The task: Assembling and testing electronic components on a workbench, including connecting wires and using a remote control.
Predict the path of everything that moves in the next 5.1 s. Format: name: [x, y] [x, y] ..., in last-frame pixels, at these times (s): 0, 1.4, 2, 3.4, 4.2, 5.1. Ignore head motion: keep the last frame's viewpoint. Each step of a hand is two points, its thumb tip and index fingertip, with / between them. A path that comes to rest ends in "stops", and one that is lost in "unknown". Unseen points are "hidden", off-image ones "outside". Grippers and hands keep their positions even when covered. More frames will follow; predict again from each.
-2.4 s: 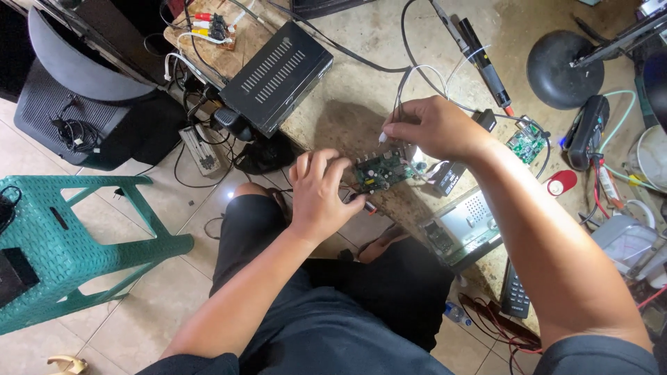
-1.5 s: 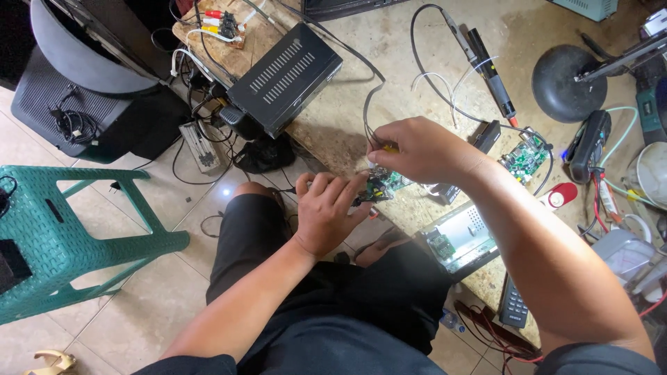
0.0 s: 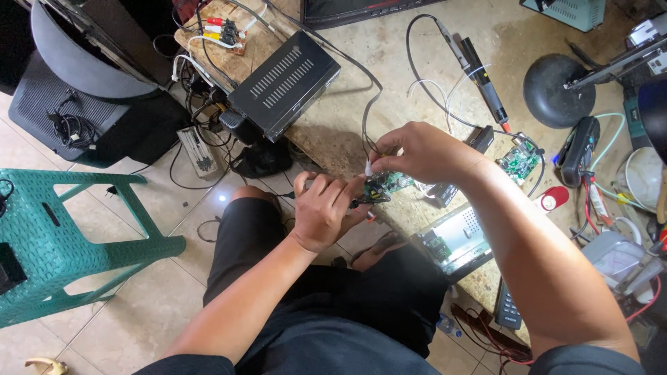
RCA cable with red, white and yellow plugs: [370, 149] [373, 153] [354, 151] stops
black power adapter: [241, 127] [241, 127] [241, 127] [241, 127] [217, 154] [242, 146]
left hand: [364, 200]/[362, 177] [361, 197]/[360, 174] [365, 209]/[347, 175] [250, 179]/[229, 165] [228, 162]/[206, 143] [247, 155]/[235, 134]
right hand: [367, 173]/[371, 167] [374, 167]/[374, 155] [452, 162]/[452, 145] [381, 350]/[377, 329] [404, 320]/[402, 310] [407, 308]/[402, 303]

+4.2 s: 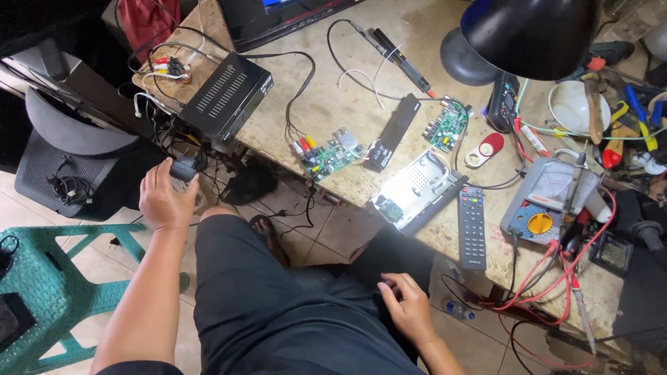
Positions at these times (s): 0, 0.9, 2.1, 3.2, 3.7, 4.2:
black power adapter: [183, 170] [204, 159] [207, 150] [196, 144] stops
left hand: [194, 175]/[170, 161] [211, 167]/[195, 148] [211, 157]/[198, 137] [247, 203]/[235, 191] [244, 203]/[227, 197] [248, 203]/[229, 195]
right hand: [381, 286]/[380, 278] [386, 277]/[382, 274] [389, 274]/[386, 269] [391, 270]/[389, 268] [383, 263]/[382, 263] [385, 264]/[385, 264]

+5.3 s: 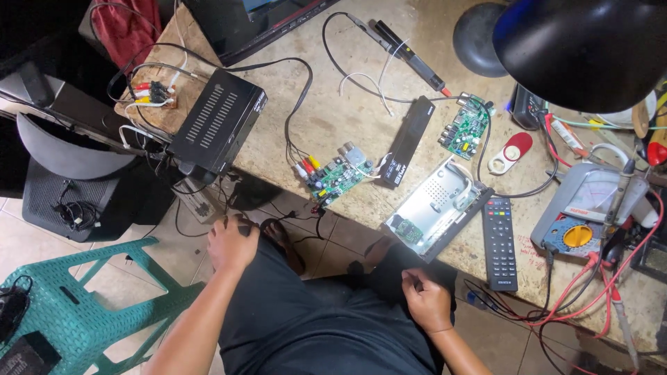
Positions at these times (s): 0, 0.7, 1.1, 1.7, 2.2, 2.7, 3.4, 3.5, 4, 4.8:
open metal receiver chassis: [437, 209] [437, 209] [437, 209] [437, 209] [440, 208] [454, 211] [463, 216] stops
left hand: [256, 226]/[235, 218] [254, 226]/[234, 218] [254, 226]/[234, 219] [409, 277]/[387, 234] [436, 264]/[407, 210] [456, 276]/[427, 216] [290, 172]/[304, 160] [283, 167]/[298, 156] [266, 208]/[260, 198] [269, 206]/[249, 199]
right hand: [405, 277]/[405, 275] [406, 277]/[404, 274] [406, 277]/[403, 274] [400, 288]/[396, 280] [398, 293]/[396, 289] [397, 292]/[404, 297] [389, 290]/[387, 283] [388, 289]/[387, 282] [402, 306]/[402, 292] [424, 301]/[423, 278]

